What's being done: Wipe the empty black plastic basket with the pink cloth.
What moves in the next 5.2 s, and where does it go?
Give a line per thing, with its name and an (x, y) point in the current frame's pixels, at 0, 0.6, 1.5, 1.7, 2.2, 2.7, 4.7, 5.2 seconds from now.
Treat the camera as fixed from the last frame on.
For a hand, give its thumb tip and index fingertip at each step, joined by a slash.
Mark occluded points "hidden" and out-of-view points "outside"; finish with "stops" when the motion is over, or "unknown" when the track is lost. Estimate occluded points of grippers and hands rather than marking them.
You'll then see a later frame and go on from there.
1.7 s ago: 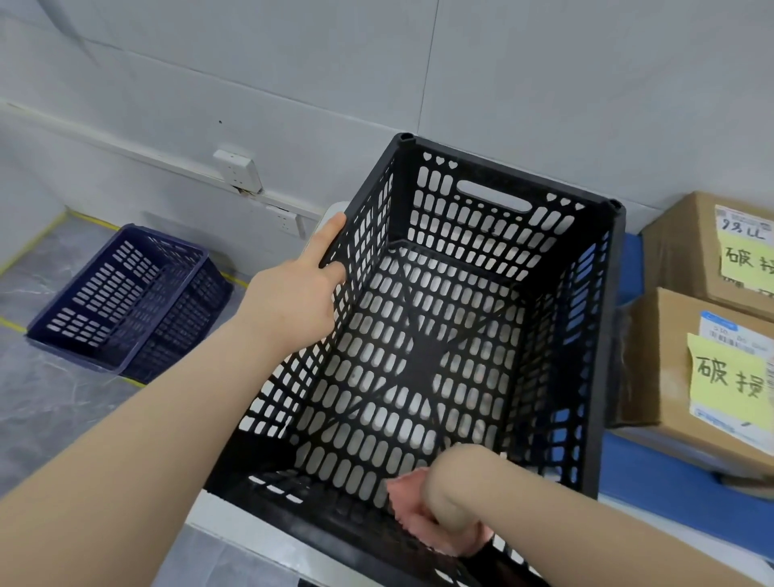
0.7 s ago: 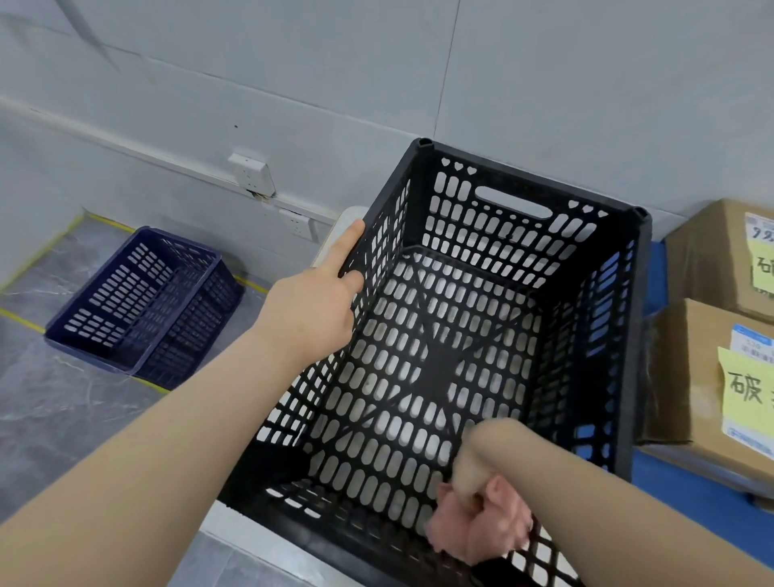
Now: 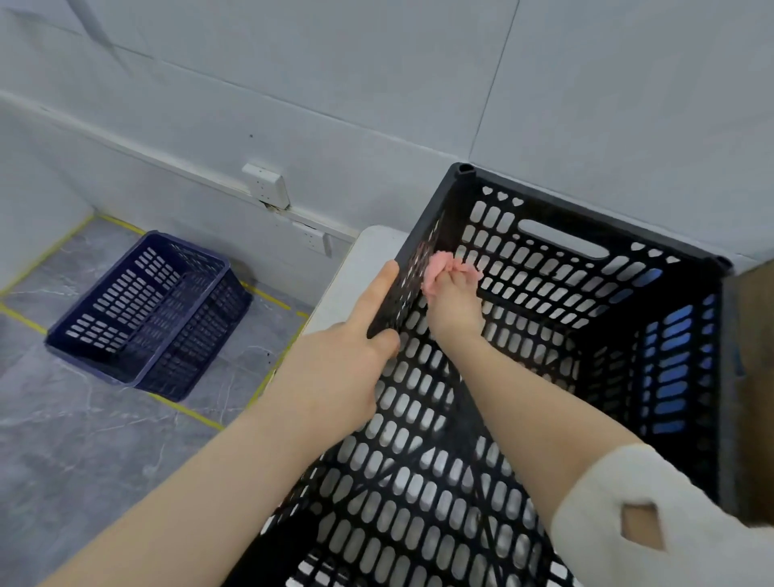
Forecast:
black plastic basket: (484, 418) (486, 410) (486, 413) (488, 414) (484, 426) (502, 456) (503, 452) (498, 441)
pink cloth: (447, 274) (440, 285) (588, 319) (588, 321) (582, 323) (431, 450) hidden outside
left hand: (349, 372)/(374, 362) (355, 365)/(378, 358) (350, 368)/(379, 359) (352, 367)/(380, 359) (351, 364)/(382, 350) (356, 367)/(380, 340) (370, 367)/(390, 354) (383, 369)/(402, 342)
right hand: (436, 300)/(441, 271) (437, 288)/(441, 256) (562, 360)/(575, 357) (570, 363)/(554, 372) (579, 358)/(550, 345) (435, 457)/(417, 427) unknown

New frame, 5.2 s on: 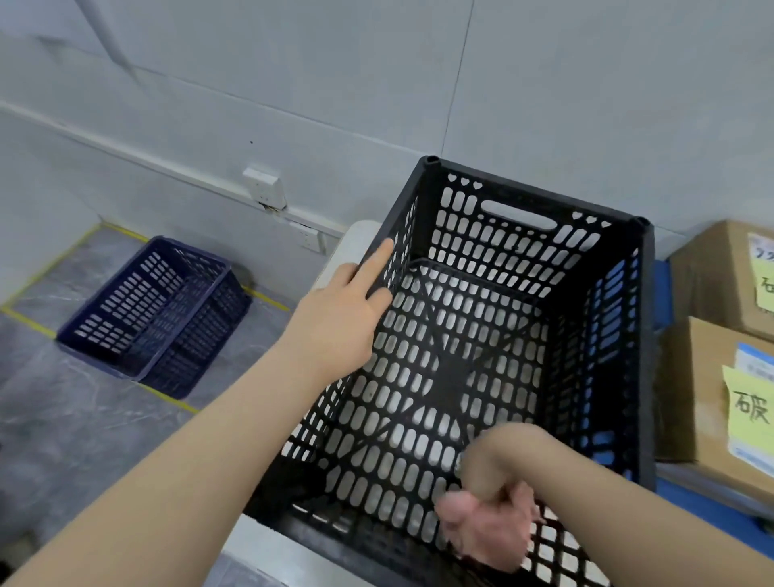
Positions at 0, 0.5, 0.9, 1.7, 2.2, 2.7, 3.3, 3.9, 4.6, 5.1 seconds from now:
pink cloth: (486, 528) (427, 123) (415, 166) (620, 227) (632, 231) hidden hidden hidden hidden hidden
left hand: (362, 321)/(378, 300) (367, 322)/(381, 309) (372, 324)/(383, 303) (352, 337)/(363, 329) (363, 317)/(376, 307) unknown
right hand: (478, 477)/(484, 488) (441, 174)/(420, 139) (433, 189)/(417, 167) (631, 230)/(597, 235) (623, 229)/(641, 252) unknown

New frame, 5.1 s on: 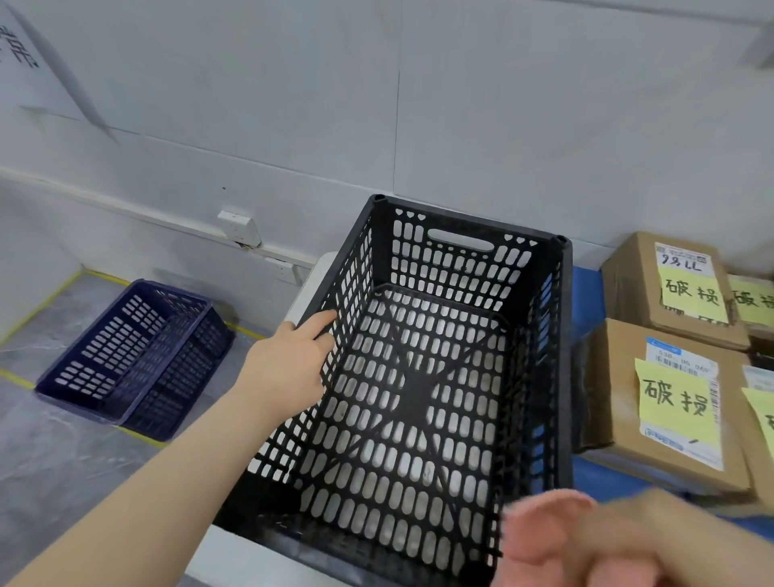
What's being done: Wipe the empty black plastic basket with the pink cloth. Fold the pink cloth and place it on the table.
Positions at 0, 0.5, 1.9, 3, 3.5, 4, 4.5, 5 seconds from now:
black plastic basket: hidden (425, 382) (418, 381) (407, 353) (394, 345) (372, 342) stops
pink cloth: hidden hidden (459, 559) (453, 494) (483, 443) (557, 513) outside outside

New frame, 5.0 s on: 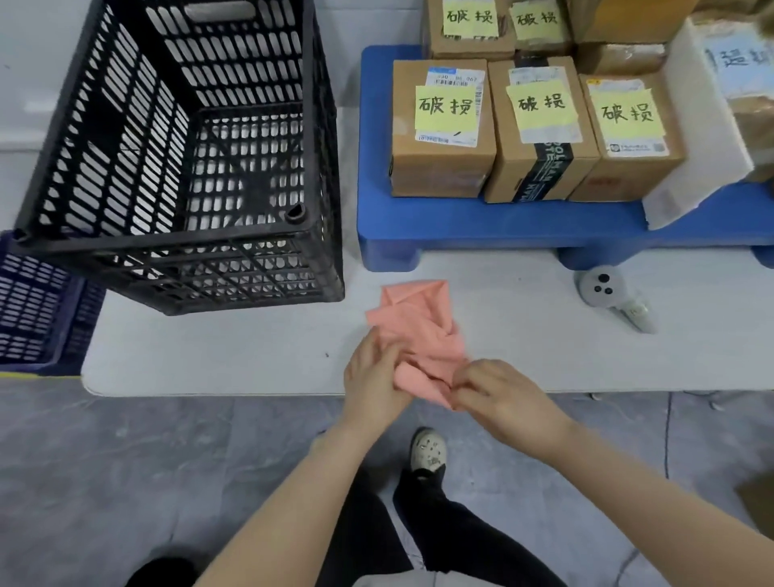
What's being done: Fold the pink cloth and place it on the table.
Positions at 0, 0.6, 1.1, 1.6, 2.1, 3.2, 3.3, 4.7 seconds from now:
pink cloth: (418, 339) (423, 378) (441, 353) (451, 348) (449, 294) (432, 344) (432, 343) (400, 339)
left hand: (407, 389)/(409, 346) (384, 412)/(402, 404) (402, 365)/(388, 359) (400, 359)/(393, 355) (378, 330)/(366, 328) (350, 348)/(348, 342) (348, 350)/(346, 344) (359, 346)/(351, 313)
right hand: (464, 398)/(459, 401) (440, 322)/(440, 306) (499, 355)/(516, 360) (542, 309)/(540, 323) (561, 292)/(559, 298) (537, 331)/(536, 322) (536, 330)/(536, 326) (418, 355)/(428, 332)

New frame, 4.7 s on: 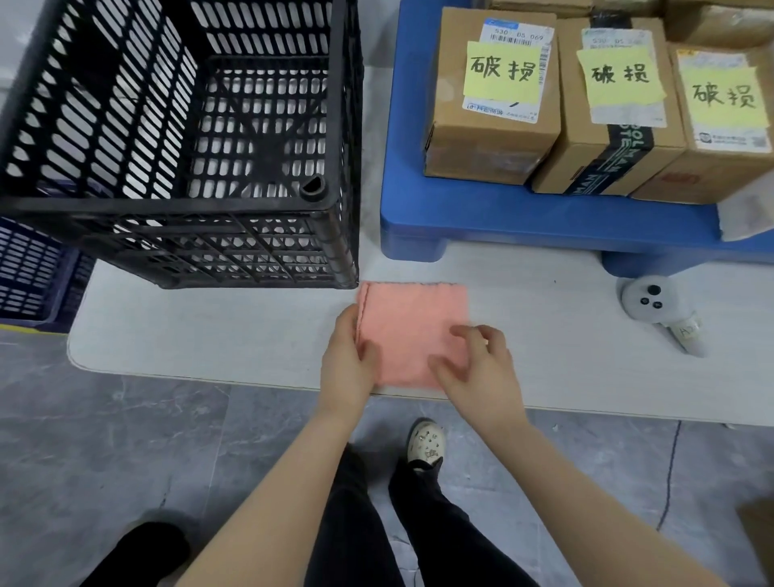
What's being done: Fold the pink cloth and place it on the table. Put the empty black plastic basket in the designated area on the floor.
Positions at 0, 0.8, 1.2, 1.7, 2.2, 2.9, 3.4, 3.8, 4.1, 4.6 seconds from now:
black plastic basket: (193, 133) (193, 133) (193, 133) (193, 133) (212, 107) (228, 114) (167, 130) outside outside outside
pink cloth: (412, 333) (435, 329) (448, 326) (447, 325) (447, 325) (447, 325) (447, 325) hidden hidden hidden
left hand: (371, 343)/(365, 305) (411, 369)/(418, 341) (427, 364)/(428, 336) (352, 298)/(375, 243) (54, 158)/(41, 96) (60, 149)/(79, 105) outside/(5, 121) outside outside outside
right hand: (437, 359)/(449, 333) (451, 360)/(444, 329) (465, 355)/(459, 321) (450, 282)/(435, 249) (310, 146)/(321, 38) (321, 139)/(316, 33) (251, 135)/(237, 25) outside outside outside

